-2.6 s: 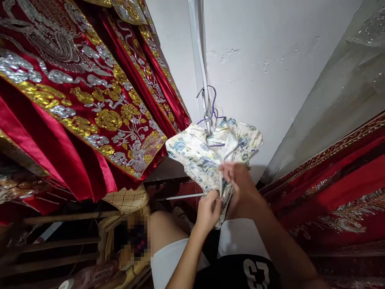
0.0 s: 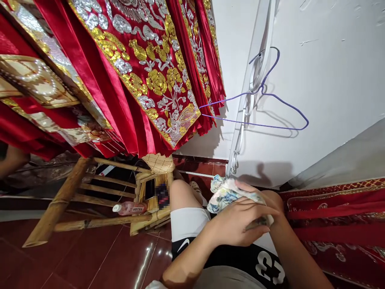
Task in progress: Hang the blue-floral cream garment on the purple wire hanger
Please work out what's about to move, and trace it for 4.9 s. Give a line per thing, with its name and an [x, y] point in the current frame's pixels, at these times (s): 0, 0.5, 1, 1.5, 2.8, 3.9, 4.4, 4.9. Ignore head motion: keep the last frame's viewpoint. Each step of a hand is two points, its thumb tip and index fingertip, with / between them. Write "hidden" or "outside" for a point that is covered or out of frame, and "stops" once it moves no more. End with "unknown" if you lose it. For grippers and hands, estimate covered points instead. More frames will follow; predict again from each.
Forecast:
blue-floral cream garment: [232, 197] [249, 203] [240, 159] [249, 162] [253, 152] hidden [236, 152] [231, 153]
purple wire hanger: [259, 106] [259, 106] [259, 106] [259, 106] [264, 98] hidden hidden [253, 110]
left hand: [267, 231]/[279, 219] [235, 201]/[225, 202] [206, 145]/[207, 149] [207, 151]/[203, 156] [201, 113]/[201, 118] unknown
right hand: [238, 190]/[236, 190] [254, 187]/[247, 181] [280, 136]/[274, 133] [291, 144]/[284, 140] [369, 120]/[326, 118] [306, 225]/[267, 183] [260, 184]/[249, 186] [243, 181]/[238, 195]

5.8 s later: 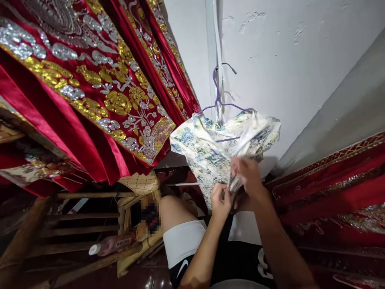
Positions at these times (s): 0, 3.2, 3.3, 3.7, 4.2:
blue-floral cream garment: [221, 154] [218, 177] [218, 176] [217, 167] [221, 165]
left hand: [227, 189]/[230, 193] [203, 187]/[206, 185] [200, 184]/[203, 183] [184, 170]/[178, 172] [186, 151]/[183, 153]
right hand: [228, 158]/[229, 170] [226, 126]/[223, 133] [226, 126]/[223, 133] [237, 135]/[246, 141] [238, 139]/[243, 145]

